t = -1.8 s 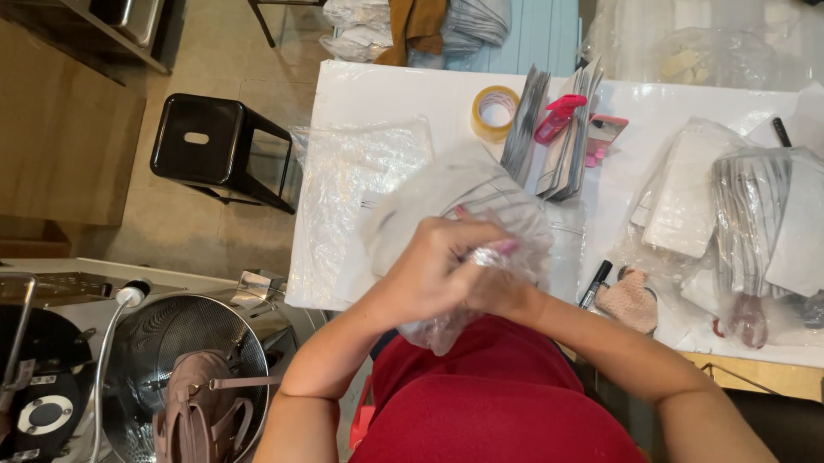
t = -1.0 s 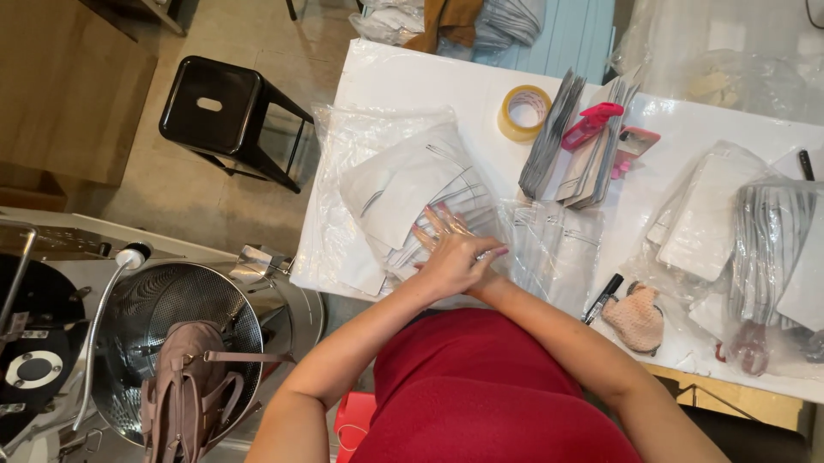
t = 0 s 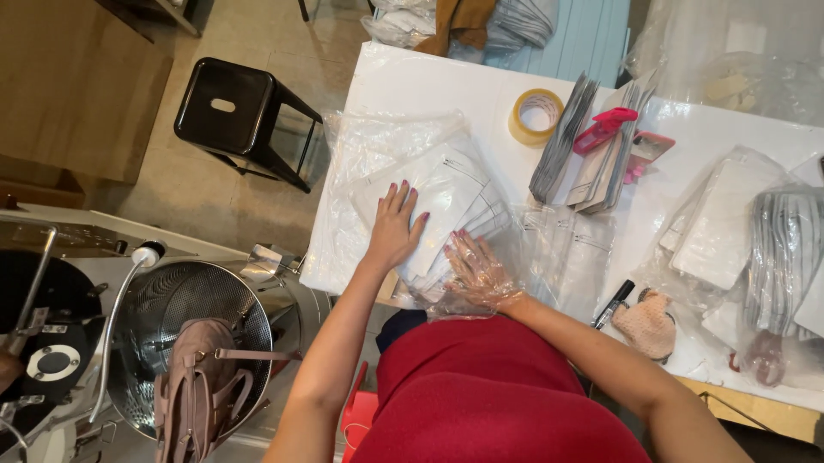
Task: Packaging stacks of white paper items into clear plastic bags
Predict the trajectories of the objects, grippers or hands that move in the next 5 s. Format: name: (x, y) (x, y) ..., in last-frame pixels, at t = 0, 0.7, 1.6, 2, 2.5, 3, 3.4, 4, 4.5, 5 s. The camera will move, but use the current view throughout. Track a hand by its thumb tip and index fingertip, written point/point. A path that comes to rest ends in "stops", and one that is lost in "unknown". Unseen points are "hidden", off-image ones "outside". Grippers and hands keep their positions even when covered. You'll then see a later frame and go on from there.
left hand: (428, 216)/(416, 191) (392, 204)/(398, 185) (394, 203)/(401, 186) (480, 298)/(468, 232) (454, 278)/(466, 265) (453, 276)/(465, 268) (459, 285)/(469, 281) (465, 284)/(471, 283) (467, 273)/(474, 272) (477, 276)/(484, 277)
right hand: (443, 287)/(443, 249) (439, 262)/(440, 249) (418, 249)/(425, 244) (436, 270)/(434, 252) (417, 271)/(403, 245) (403, 273)/(392, 244) (403, 261)/(393, 234) (396, 244)/(399, 209) (425, 276)/(412, 247) (403, 262)/(390, 227)

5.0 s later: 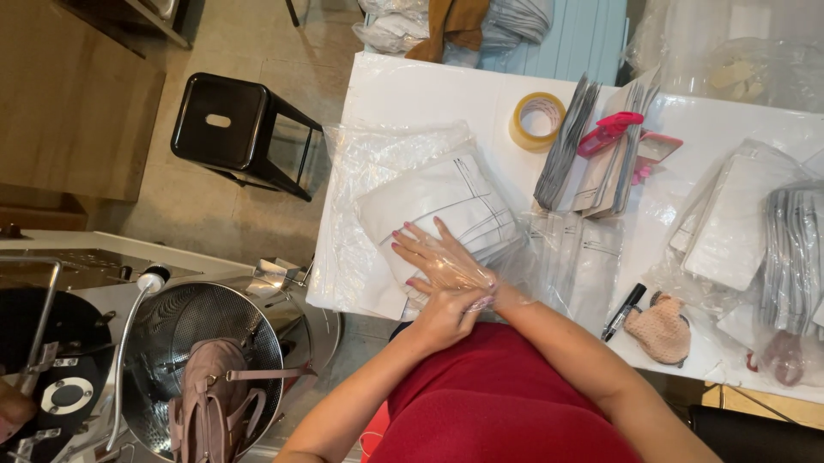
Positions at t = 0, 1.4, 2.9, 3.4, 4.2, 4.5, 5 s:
clear plastic bag filled with white paper pouches: (440, 216) (442, 219) (446, 219) (446, 220) (441, 233) (443, 229) (460, 245)
stack of white paper pouches with gray edges: (566, 144) (566, 144) (566, 144) (571, 134) (572, 132) (583, 134) (603, 260)
left hand: (485, 299)/(492, 300) (492, 298)/(496, 301) (488, 288)/(495, 291) (467, 269)/(480, 269) (472, 279)/(486, 279) (465, 258)/(478, 260) (425, 170)/(449, 176)
right hand: (409, 283)/(394, 248) (440, 275)/(437, 246) (444, 295)/(432, 266) (538, 152)/(574, 153) (568, 155)/(591, 127) (593, 177)/(615, 135) (597, 289)/(596, 257)

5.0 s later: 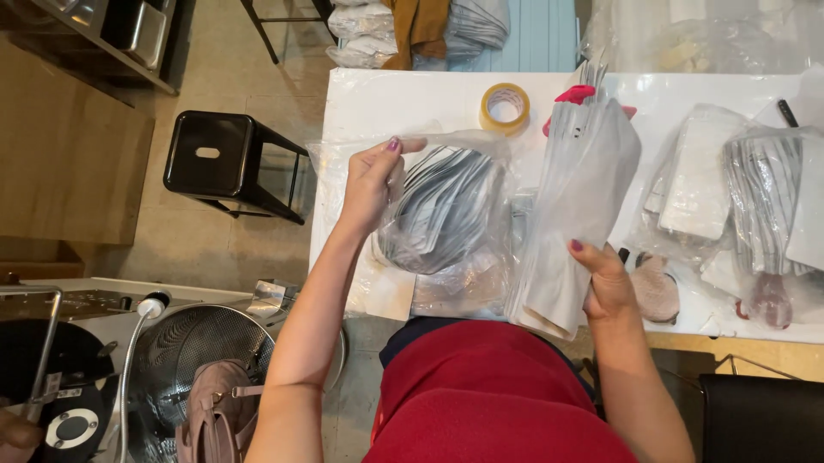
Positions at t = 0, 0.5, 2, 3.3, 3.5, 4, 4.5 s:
clear plastic bag filled with white paper pouches: (438, 208) (421, 211) (432, 180) (454, 192) (451, 192) (449, 185) (450, 191)
stack of white paper pouches with gray edges: (573, 212) (516, 178) (518, 229) (514, 212) (508, 203) stops
left hand: (397, 141)/(420, 147) (370, 136)/(395, 143) (480, 172)/(477, 194) (526, 234)/(535, 215) (521, 241)/(531, 223) (484, 249)/(483, 223) (491, 256)/(499, 243)
right hand: (572, 240)/(567, 212) (512, 208)/(505, 177) (524, 232)/(513, 218) (517, 200)/(509, 199) (508, 186)/(500, 190) (500, 183)/(491, 189) (493, 202)/(493, 197)

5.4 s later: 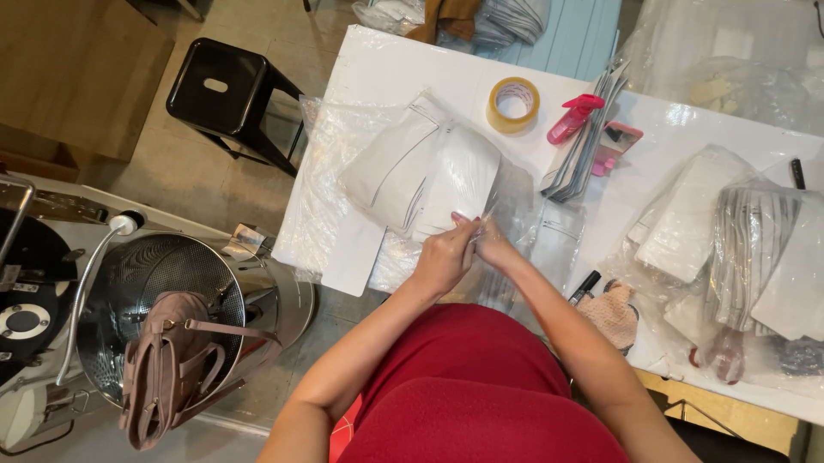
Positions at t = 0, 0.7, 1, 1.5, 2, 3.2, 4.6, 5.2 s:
left hand: (471, 239)/(479, 228) (417, 256)/(408, 181) (405, 243)/(408, 184) (380, 217)/(366, 146) (379, 214)/(362, 164) (463, 249)/(466, 246) (452, 245)/(453, 239) (469, 255)/(482, 245)
right hand: (458, 220)/(455, 228) (461, 231)/(464, 230) (450, 231)/(452, 228) (457, 225)/(455, 225) (451, 228)/(451, 225) (463, 228)/(457, 224) (467, 231)/(478, 222) (472, 229)/(477, 223)

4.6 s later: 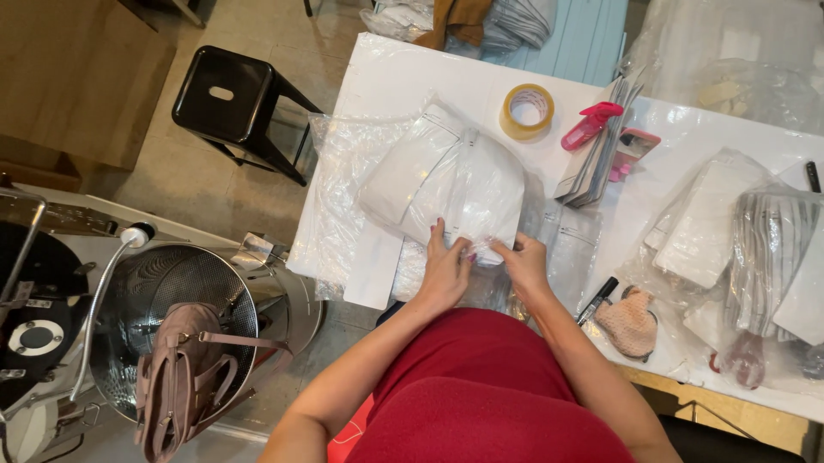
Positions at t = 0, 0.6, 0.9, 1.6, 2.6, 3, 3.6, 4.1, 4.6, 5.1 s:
clear plastic bag filled with white paper pouches: (444, 183) (445, 185) (441, 185) (444, 160) (392, 201) (433, 203) (440, 216) (444, 214) (442, 219) (433, 207)
left hand: (471, 257)/(472, 250) (489, 266)/(501, 256) (493, 266)/(498, 261) (386, 138)/(400, 131) (487, 118)/(458, 134) (520, 193)/(498, 150) (468, 204)/(486, 198) (536, 194)/(547, 207) (534, 186)/(530, 220) (541, 191)/(528, 223)
right hand: (484, 241)/(494, 231) (488, 238)/(494, 232) (481, 243)/(482, 240) (463, 225)/(469, 182) (401, 172)/(380, 180) (508, 184)/(495, 176) (516, 218)/(513, 212) (510, 200)/(503, 202) (488, 192)/(480, 197) (476, 216)/(472, 210)

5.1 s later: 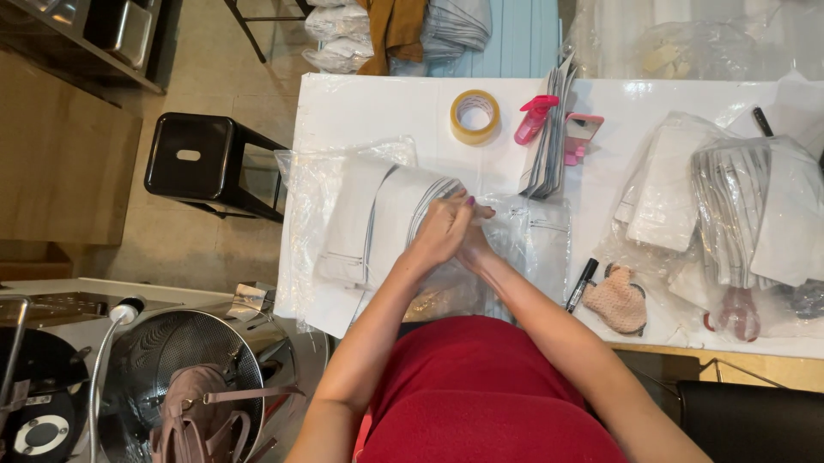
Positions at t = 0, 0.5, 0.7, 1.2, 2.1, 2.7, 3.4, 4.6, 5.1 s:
stack of white paper pouches with printed lines: (547, 131) (547, 131) (549, 127) (545, 129) (635, 86) (530, 251) (543, 269) (505, 289) (505, 280)
left hand: (480, 197)/(477, 229) (432, 202)/(451, 208) (425, 205)/(447, 208) (423, 209)/(447, 211) (426, 214)/(443, 210) (449, 238)/(441, 216) (443, 224)/(447, 208) (449, 231)/(452, 226) (438, 239)/(427, 228)
right hand: (443, 227)/(438, 222) (548, 172)/(555, 174) (539, 137)/(576, 135) (533, 143)/(551, 144) (619, 126)/(620, 114) (545, 262)/(530, 240) (542, 267)/(530, 243) (488, 275)/(480, 259) (496, 263)/(487, 247)

